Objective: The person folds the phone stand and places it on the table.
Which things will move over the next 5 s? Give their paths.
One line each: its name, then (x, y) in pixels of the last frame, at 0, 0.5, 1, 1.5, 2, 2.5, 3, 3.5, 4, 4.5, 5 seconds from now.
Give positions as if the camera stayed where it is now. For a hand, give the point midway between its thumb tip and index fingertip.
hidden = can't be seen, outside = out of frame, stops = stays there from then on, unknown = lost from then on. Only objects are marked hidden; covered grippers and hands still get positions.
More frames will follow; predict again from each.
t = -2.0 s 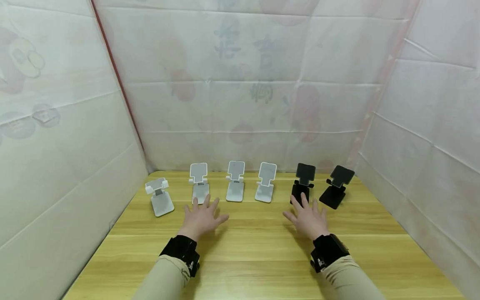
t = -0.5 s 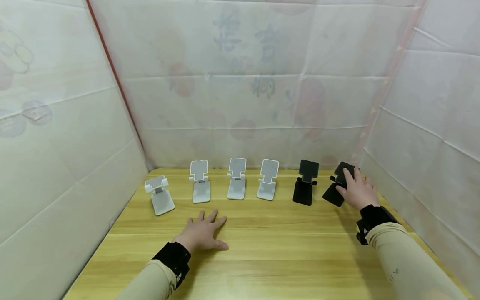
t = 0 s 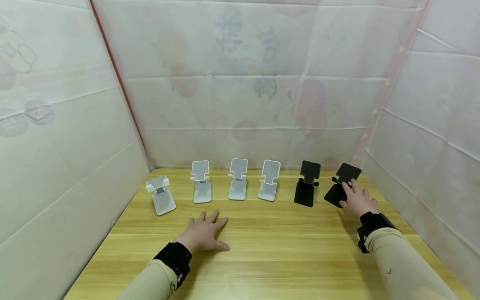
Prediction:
black folding phone stand: (341, 184) (343, 184) (343, 187) (342, 191) (341, 195) (341, 195) (342, 195) (342, 196) (342, 196) (341, 198) (344, 185)
right hand: (342, 194) (349, 193) (352, 193) (350, 195) (349, 201) (347, 199) (360, 191) (356, 192) (353, 195) (348, 193) (356, 179)

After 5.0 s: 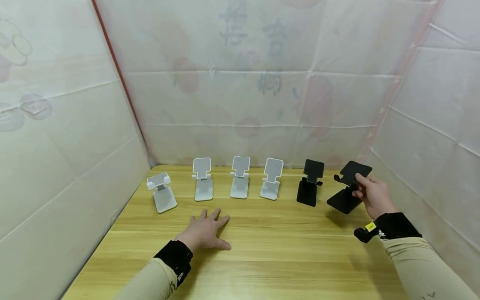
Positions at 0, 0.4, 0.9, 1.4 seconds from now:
black folding phone stand: (349, 187) (343, 172) (312, 167) (291, 172)
right hand: (362, 181) (356, 169) (325, 166) (303, 171)

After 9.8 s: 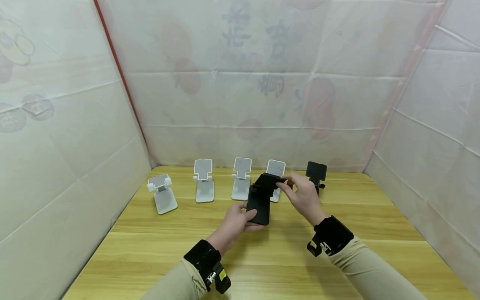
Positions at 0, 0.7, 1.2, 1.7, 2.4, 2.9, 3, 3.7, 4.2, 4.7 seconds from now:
left hand: (253, 210) (252, 211) (252, 211) (253, 211) (254, 209) (254, 206) (254, 205) (249, 196) stops
right hand: (278, 184) (277, 184) (276, 189) (276, 193) (273, 195) (273, 199) (273, 199) (272, 203) (271, 207) (270, 210)

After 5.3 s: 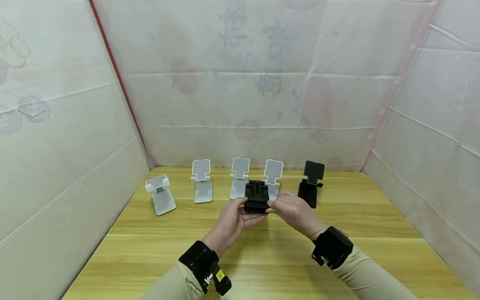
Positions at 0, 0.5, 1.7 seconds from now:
black folding phone stand: (257, 196) (256, 196) (266, 206)
left hand: (248, 199) (250, 200) (258, 212)

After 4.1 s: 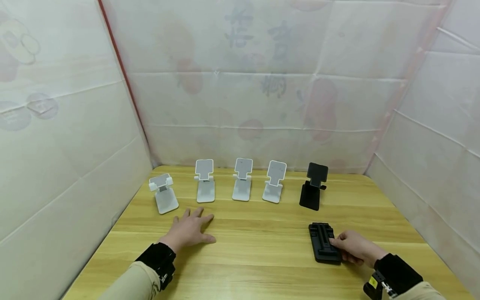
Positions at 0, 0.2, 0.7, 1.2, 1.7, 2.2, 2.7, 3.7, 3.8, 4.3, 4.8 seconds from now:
black folding phone stand: (325, 243) (325, 244) (324, 244) (325, 244) (320, 252) stops
white folding phone stand: (275, 182) (275, 182) (275, 182) (275, 182) (275, 182) (275, 182) (275, 182) (275, 182) (274, 182) (277, 185) (279, 193)
right hand: (334, 250) (335, 251) (335, 250) (336, 249) (324, 226) (299, 202) (283, 194) (278, 194) (277, 194) (278, 195) (280, 198)

